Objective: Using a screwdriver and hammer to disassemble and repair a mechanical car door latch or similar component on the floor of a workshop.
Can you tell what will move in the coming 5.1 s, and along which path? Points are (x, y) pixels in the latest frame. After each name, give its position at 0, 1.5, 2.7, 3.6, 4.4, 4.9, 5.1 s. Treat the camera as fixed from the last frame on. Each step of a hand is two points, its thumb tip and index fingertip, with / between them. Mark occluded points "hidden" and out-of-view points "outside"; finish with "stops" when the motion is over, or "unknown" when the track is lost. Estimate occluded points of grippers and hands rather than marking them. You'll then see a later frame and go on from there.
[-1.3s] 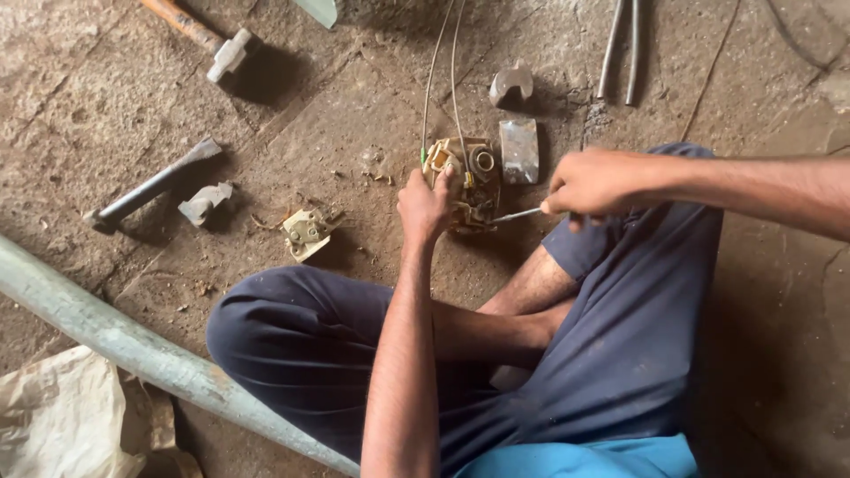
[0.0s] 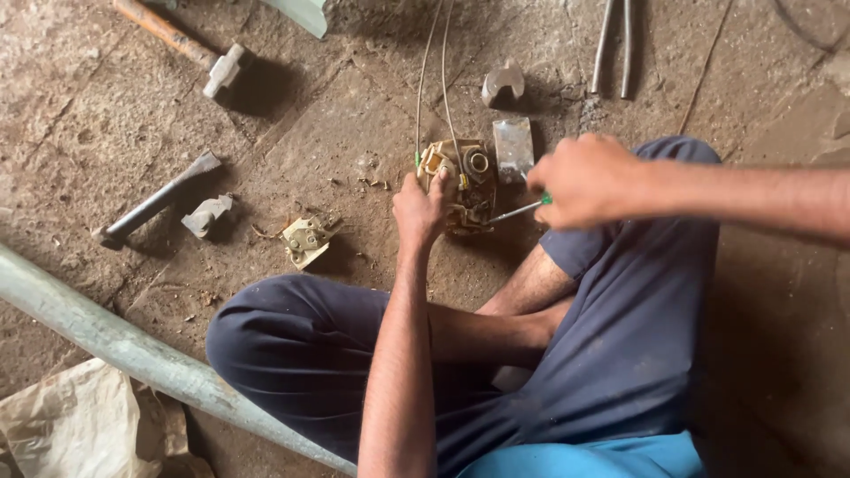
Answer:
green-handled screwdriver: (534, 206) (536, 207) (526, 208) (515, 217) (508, 218) (509, 217) (524, 207)
right hand: (546, 210)/(544, 187) (556, 206)/(582, 217) (528, 201)/(539, 193) (554, 232)/(546, 227) (556, 215)/(562, 211) (537, 227)/(567, 228) (540, 195)/(548, 188)

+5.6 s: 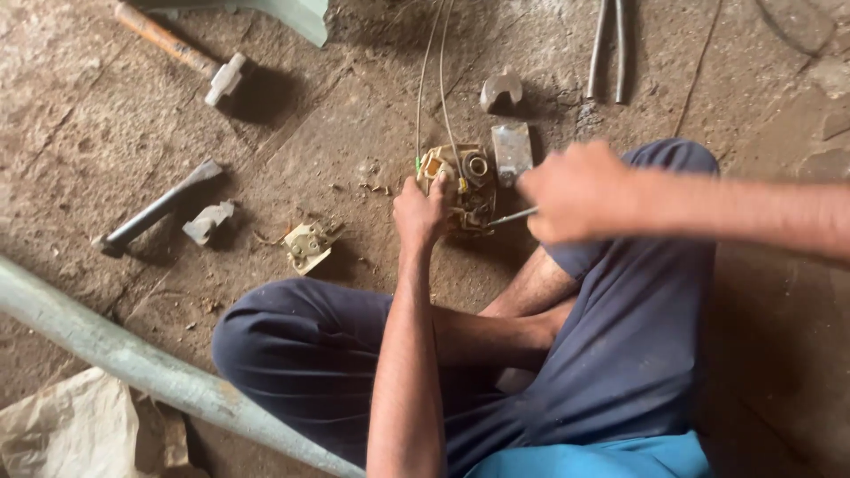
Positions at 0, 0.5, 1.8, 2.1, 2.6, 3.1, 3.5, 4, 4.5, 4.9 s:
green-handled screwdriver: (529, 211) (502, 214) (604, 158) (588, 155) (533, 151) (499, 146) (482, 148) (462, 142) (481, 140) (478, 139)
car door latch with cables: (460, 189) (455, 191) (462, 208) (457, 208) (467, 204) (482, 205) (479, 206) (491, 200) (499, 196) (490, 200)
left hand: (443, 177)/(422, 187) (432, 182)/(412, 182) (470, 208)/(465, 210) (378, 218)/(378, 223) (447, 173)/(422, 181) (468, 175)/(430, 185) (461, 177)/(436, 189) (467, 173)/(446, 179) stops
right hand: (541, 219)/(556, 197) (519, 187)/(547, 192) (625, 166)/(631, 153) (612, 163)/(616, 151) (550, 164)/(546, 143) (517, 154)/(509, 135) (504, 153)/(495, 134) (470, 137)/(498, 149) (500, 150)/(512, 131) (490, 129)/(509, 132)

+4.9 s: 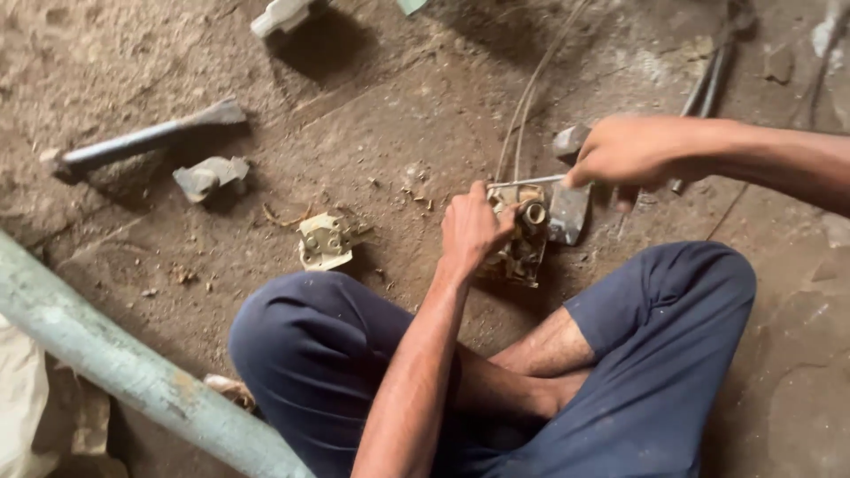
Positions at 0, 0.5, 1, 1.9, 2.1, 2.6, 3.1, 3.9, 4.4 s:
green-handled screwdriver: (554, 178) (533, 182) (526, 190) (507, 193) (512, 202) (504, 198) (512, 197) (526, 187) hidden
car door latch with cables: (515, 234) (505, 237) (502, 247) (499, 240) (498, 239) (493, 240) (496, 238) stops
left hand: (513, 206)/(484, 199) (508, 210)/(478, 205) (505, 212)/(475, 212) (505, 215)/(471, 208) (505, 214)/(470, 206) (506, 212)/(469, 210) (508, 212)/(471, 205) (508, 214)/(476, 207) (498, 209)/(470, 192)
right hand: (575, 174)/(585, 182) (541, 176)/(544, 153) (565, 181)/(571, 186) (547, 169)/(555, 177) (536, 186)/(556, 182) (539, 178)/(548, 183) (551, 179)/(559, 186) (553, 164)/(562, 171) (548, 186)/(555, 167)

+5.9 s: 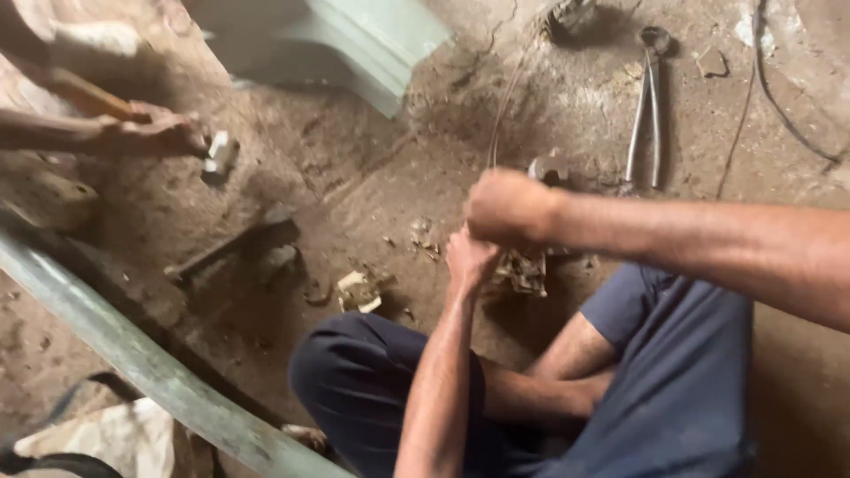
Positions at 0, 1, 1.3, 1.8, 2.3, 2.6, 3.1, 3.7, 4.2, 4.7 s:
green-handled screwdriver: hidden hidden (503, 207) (498, 207) (490, 202) (486, 200) (495, 196) (488, 199) (485, 198) (479, 207)
car door latch with cables: (518, 268) (518, 259) (513, 253) (513, 255) (507, 253) (504, 248) (505, 249) (503, 249) stops
left hand: (509, 231)/(486, 233) (505, 230)/(483, 231) (508, 230)/(477, 232) (507, 230)/(476, 231) (496, 225)/(468, 228) stops
right hand: (492, 221)/(511, 213) (507, 201)/(513, 195) (517, 190)/(531, 185) (516, 194)/(527, 191) (506, 185)/(515, 181) (494, 187)/(517, 182) (506, 176)/(521, 167) (500, 181)/(527, 184) (501, 179)/(520, 179) (488, 199)/(511, 192)

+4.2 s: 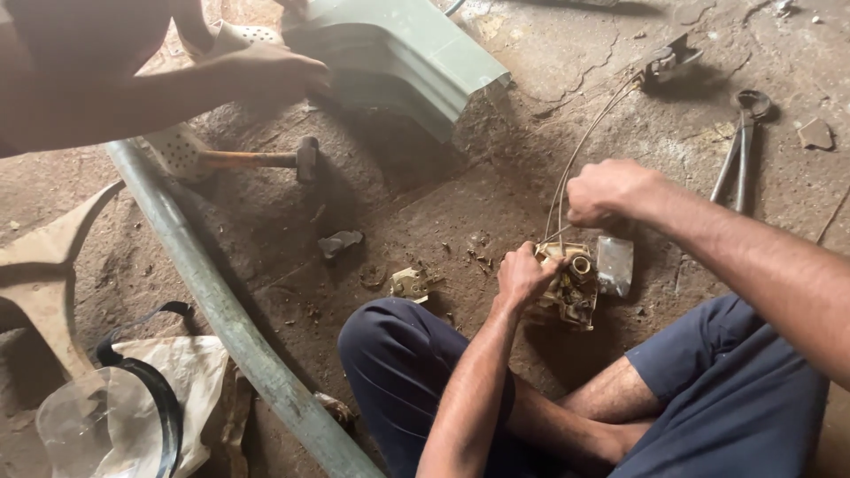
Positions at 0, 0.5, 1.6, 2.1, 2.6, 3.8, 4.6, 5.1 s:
green-handled screwdriver: (564, 228) (556, 235) (557, 243) (552, 243) (553, 244) (617, 259) (619, 259) (624, 260)
left hand: (567, 256)/(534, 259) (564, 260)/(533, 257) (545, 255)/(539, 255) (541, 257)/(529, 255) (538, 258)/(532, 255) (542, 232)/(524, 238) (495, 245)/(494, 239) (474, 225)/(472, 222)
right hand: (585, 214)/(604, 218) (567, 229)/(592, 229) (575, 224)/(587, 218) (563, 238)/(572, 224) (573, 231)/(561, 229) (623, 287)/(630, 270) (630, 284)/(635, 269) (636, 288)/(641, 271)

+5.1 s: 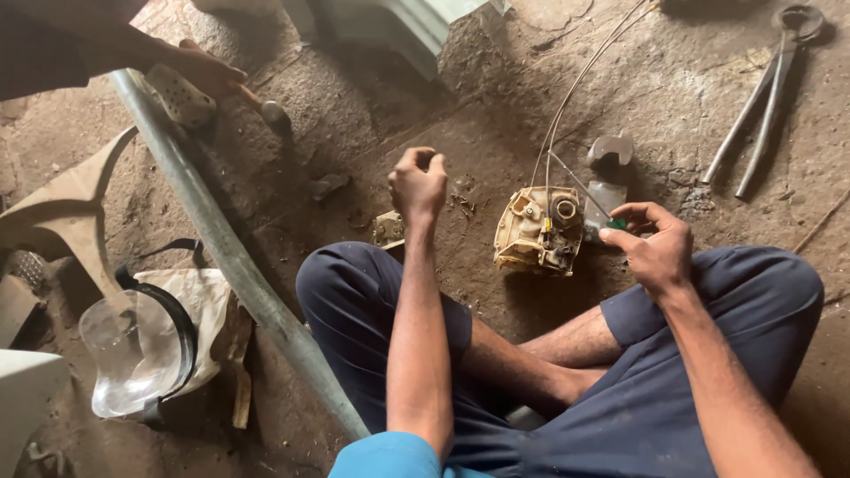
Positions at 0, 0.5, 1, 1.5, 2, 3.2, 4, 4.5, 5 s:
green-handled screwdriver: (595, 202) (632, 173) (631, 120) (599, 122) (594, 125) (573, 123) (552, 138) (540, 135) (537, 120)
car door latch with cables: (541, 230) (538, 224) (523, 215) (523, 205) stops
left hand: (437, 161)/(436, 158) (537, 213)/(506, 185) (530, 203)/(495, 179) (530, 196)/(497, 177) stops
right hand: (605, 233)/(613, 215) (651, 198)/(667, 178) (723, 70)/(653, 104) (682, 80)/(621, 118) (677, 83)/(613, 112) (626, 91)/(588, 106) (619, 107)/(586, 130) (566, 110)/(556, 122) (572, 90)/(558, 100)

